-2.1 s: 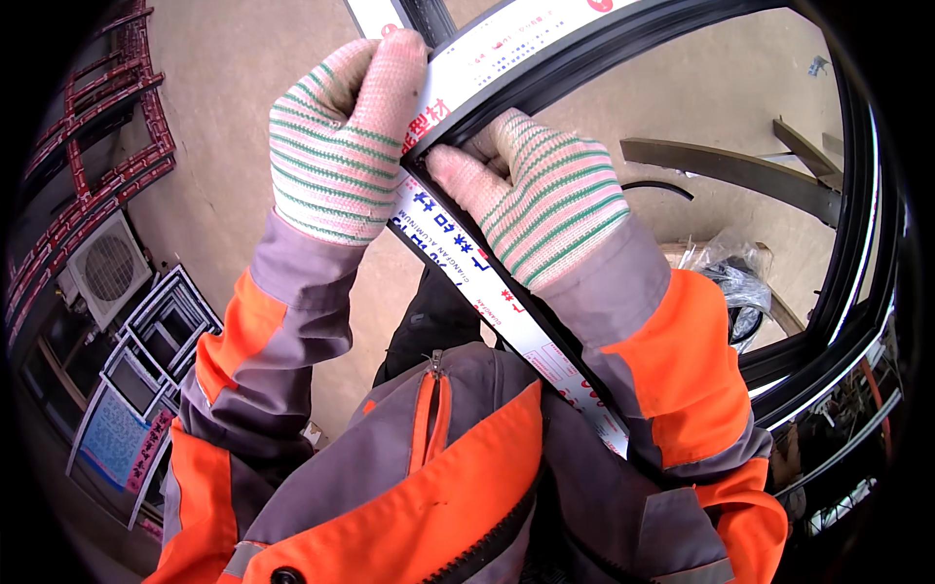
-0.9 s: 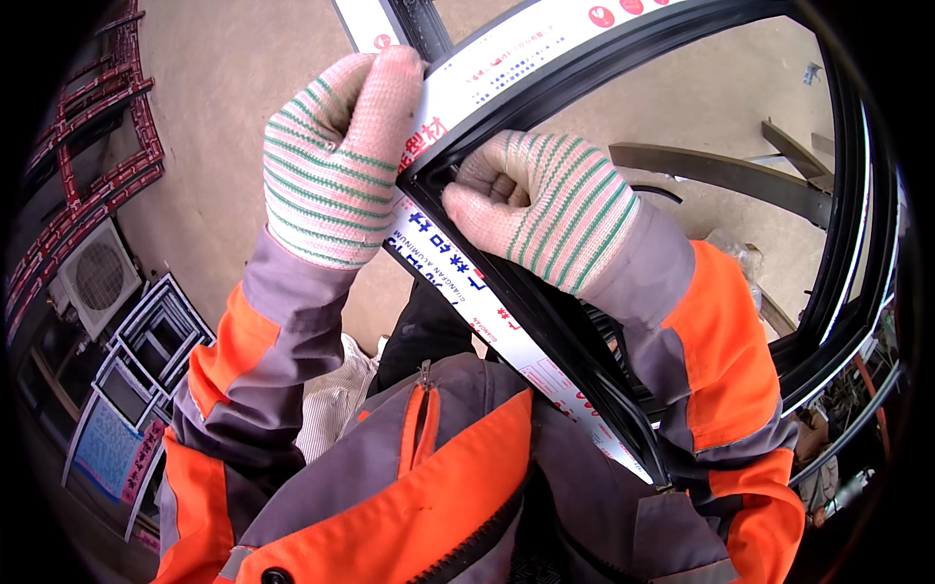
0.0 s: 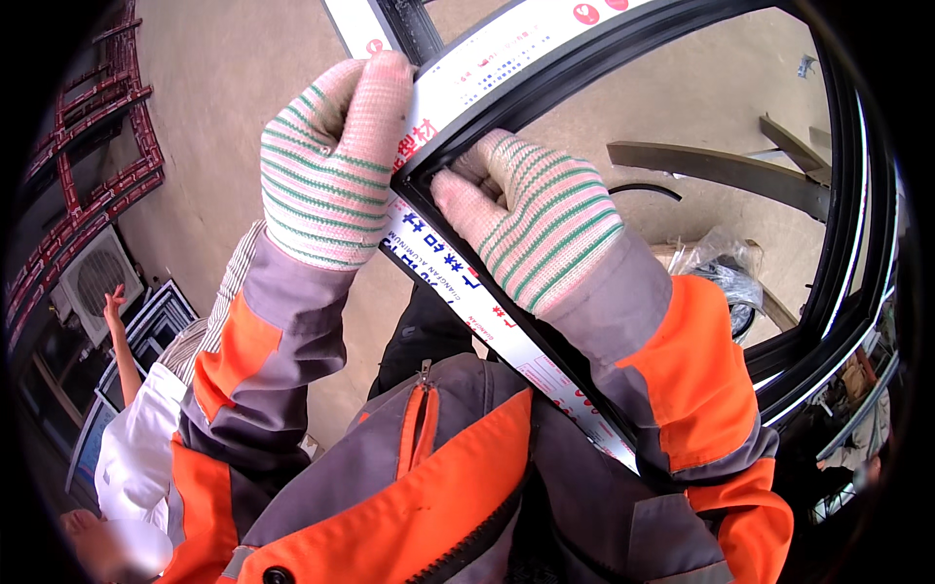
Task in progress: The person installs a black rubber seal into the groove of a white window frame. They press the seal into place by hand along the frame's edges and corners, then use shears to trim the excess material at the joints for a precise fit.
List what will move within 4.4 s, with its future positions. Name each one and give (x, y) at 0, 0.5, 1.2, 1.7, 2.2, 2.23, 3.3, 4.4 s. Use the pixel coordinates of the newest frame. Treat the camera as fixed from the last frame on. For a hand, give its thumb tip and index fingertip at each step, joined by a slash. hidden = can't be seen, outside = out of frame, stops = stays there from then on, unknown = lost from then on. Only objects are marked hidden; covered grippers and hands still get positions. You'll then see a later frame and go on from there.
white window frame with black grooves: (628, 219) (628, 218) (629, 201) (624, 185) (633, 206) (635, 207) (652, 245) (663, 266)
black rubber seal strip: (555, 339) (521, 290) (510, 289) (506, 290) (503, 289) (502, 287) (518, 304) (573, 337)
left hand: (394, 60)/(415, 78) (384, 59)/(394, 85) (378, 81)/(379, 97) (378, 87)/(381, 116) (373, 80)/(380, 111) (372, 80)/(380, 106) (481, 358)/(553, 264) (482, 298)/(506, 245)
right hand: (447, 184)/(455, 181) (549, 313)/(551, 297) (539, 310)/(538, 299) (533, 310)/(532, 299) (527, 298)/(531, 295) (529, 298)/(531, 295) (520, 273)/(522, 251) (597, 369)/(602, 363)

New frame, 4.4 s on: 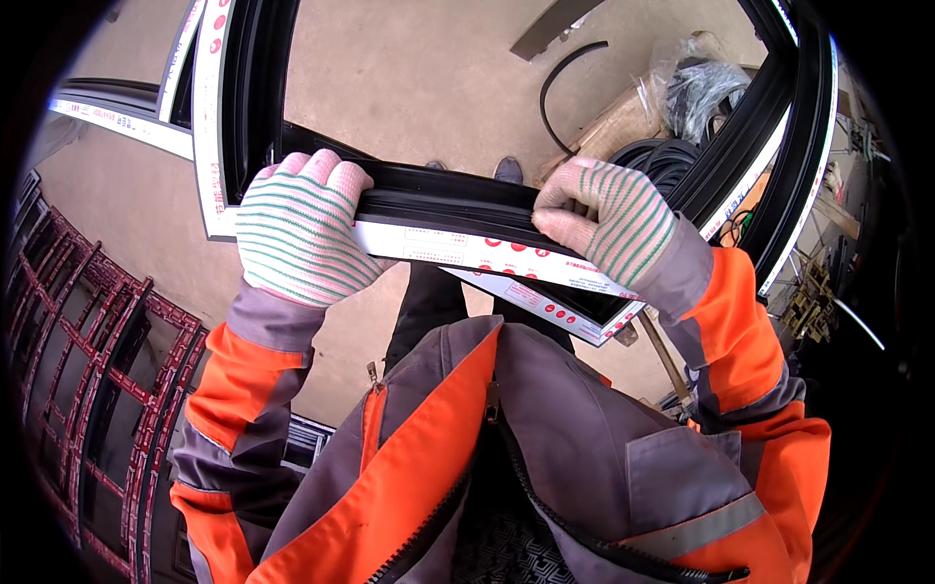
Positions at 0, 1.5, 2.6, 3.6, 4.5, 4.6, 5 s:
white window frame with black grooves: (511, 88) (540, 106) (558, 91) (577, 101) (552, 76) (556, 72) (545, 76)
black rubber seal strip: (489, 209) (519, 220) (522, 220) (577, 237) (580, 238) (581, 238) (607, 247)
left hand: (393, 235)/(359, 184) (441, 253)/(426, 195) (492, 264)/(502, 206) (491, 257)/(501, 205) (528, 260)/(532, 220) (533, 259)/(537, 219) (568, 257)/(573, 226)
right hand: (545, 223)/(549, 214) (549, 227)/(564, 222) (539, 226)/(553, 216) (617, 243)/(635, 240) (621, 252)/(632, 244) (624, 250)/(636, 246) (630, 248)/(639, 246)

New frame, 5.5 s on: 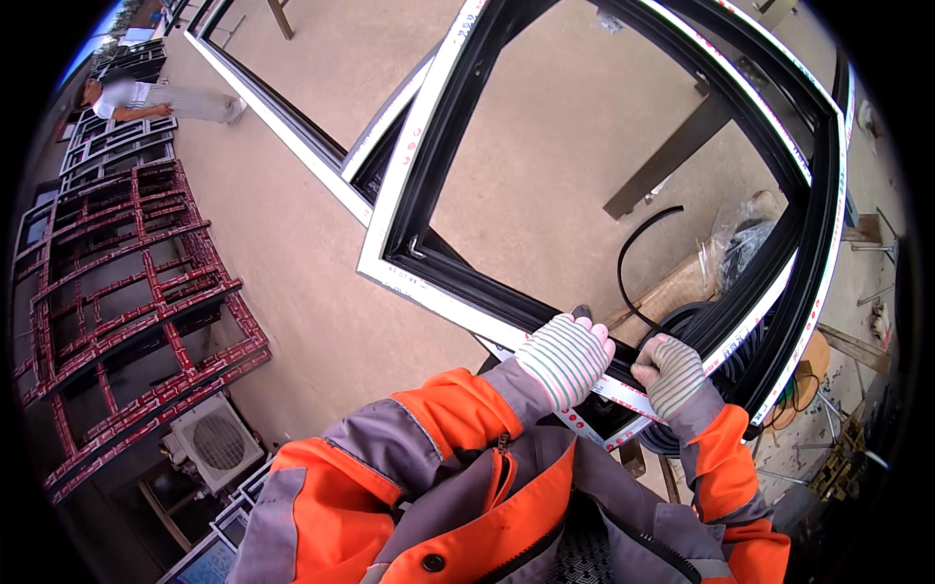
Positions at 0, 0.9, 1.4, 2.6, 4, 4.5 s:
white window frame with black grooves: (621, 182) (623, 137) (628, 153) (630, 143) (679, 191) (690, 201)
black rubber seal strip: (621, 365) (637, 361) (591, 330) (574, 318) (552, 304) (614, 333)
left hand: (594, 365)/(592, 353) (614, 370)/(622, 344) (511, 324)/(502, 290) (477, 305)/(460, 267) (462, 297)/(450, 256) (483, 305)/(478, 256)
right hand: (636, 372)/(643, 370) (643, 342)/(651, 338) (650, 347)/(658, 346) (653, 338)/(660, 346) (632, 340)/(643, 346) (708, 379)/(713, 384)

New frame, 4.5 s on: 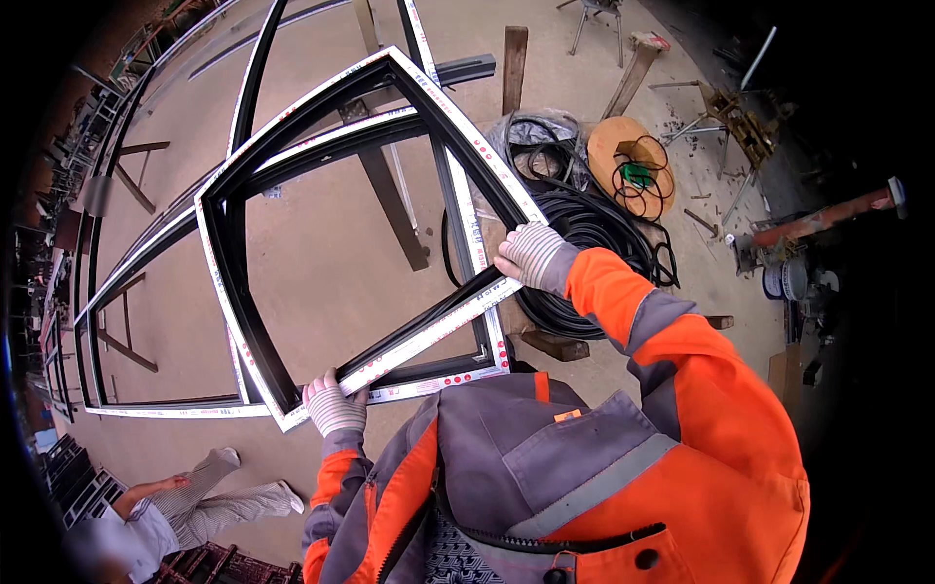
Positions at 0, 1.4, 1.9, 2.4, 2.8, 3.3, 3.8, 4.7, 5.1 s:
white window frame with black grooves: (365, 226) (334, 263) (353, 275) (359, 279) (360, 290) (362, 302) stops
black rubber seal strip: (424, 321) (385, 359) (424, 359) (432, 356) (420, 353) (411, 365) stops
left hand: (366, 391)/(332, 371) (325, 398)/(308, 363) (367, 398)/(357, 359) (362, 399)/(355, 360) (369, 404)/(360, 364) (374, 399)/(363, 366) (375, 398)/(363, 365) (373, 398)/(361, 370) (388, 399)/(381, 367)
right hand: (499, 264)/(515, 260) (482, 334)/(485, 316) (509, 347)/(510, 341) (511, 341)/(513, 334) (508, 305)/(502, 304) (489, 339)/(484, 326) (492, 328)/(487, 318) (478, 330)/(468, 316) (474, 331)/(468, 318)

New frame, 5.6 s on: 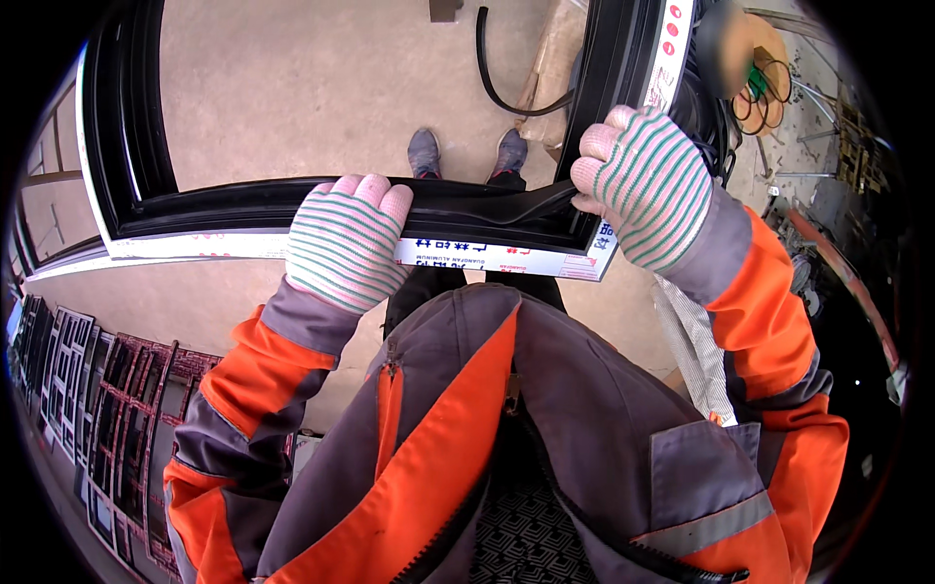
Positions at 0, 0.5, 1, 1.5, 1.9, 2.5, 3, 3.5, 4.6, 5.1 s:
white window frame with black grooves: (380, 70) (383, 71) (397, 66) (350, 72) (353, 74) (370, 64) (374, 68) (366, 57) outside outside
black rubber seal strip: (460, 204) (471, 206) (491, 209) (486, 211) (437, 203) (457, 209) (509, 208) (508, 205) (558, 115) (523, 75)
left hand: (400, 244)/(400, 196) (408, 247)/(416, 199) (454, 250)/(456, 208) (454, 243)/(449, 209) (344, 242)/(325, 197) (344, 239)/(333, 192) (480, 255)/(475, 206) (473, 249)/(464, 208) (475, 245)/(462, 175) (463, 236)/(449, 190)
right hand: (585, 200)/(594, 184) (580, 200)/(593, 186) (583, 200)/(593, 183) (579, 192)/(582, 167) (590, 195)/(595, 173) (580, 190)/(585, 166) (567, 180)/(570, 161) (559, 181)/(560, 168) (593, 268)/(597, 265) (650, 210)/(644, 210)

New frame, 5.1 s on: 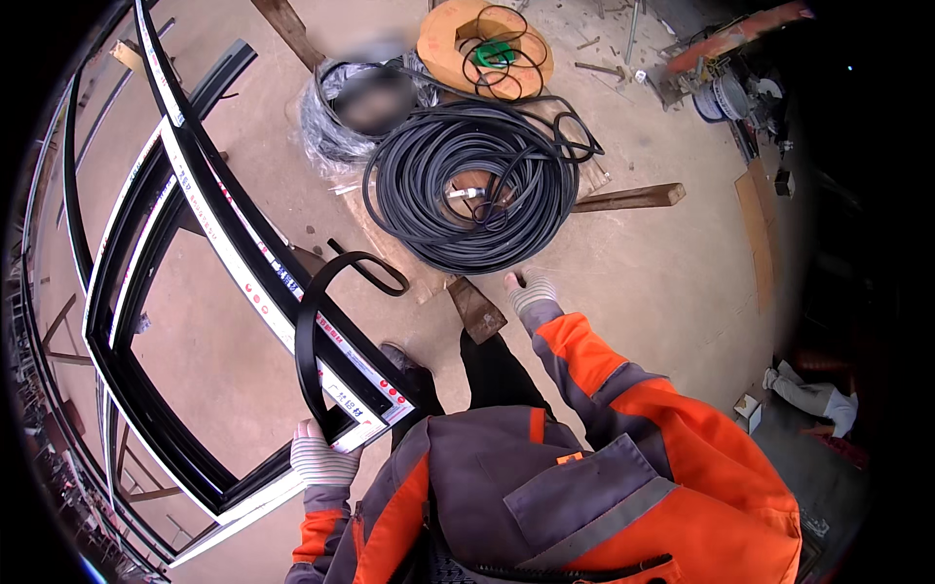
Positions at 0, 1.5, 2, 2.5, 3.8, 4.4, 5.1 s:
white window frame with black grooves: (219, 343) (221, 300) (206, 329) (210, 324) (245, 386) (259, 404) (266, 406)
black rubber seal strip: (307, 336) (309, 326) (330, 322) (330, 321) (346, 343) (331, 385) (338, 377)
shears: (489, 200) (503, 231) (472, 295) (403, 305) hidden hidden hidden
left hand: (360, 436)/(323, 425) (372, 418)/(344, 397) (367, 413)/(346, 389) (369, 407)/(349, 386) (371, 436)/(345, 410) (373, 436)/(335, 393) (367, 421)/(336, 389)
right hand: (507, 275)/(509, 277) (491, 245)/(502, 250) (452, 341)/(455, 327) (383, 309)/(391, 296) (308, 237)/(336, 224) (224, 272)/(243, 255) unknown

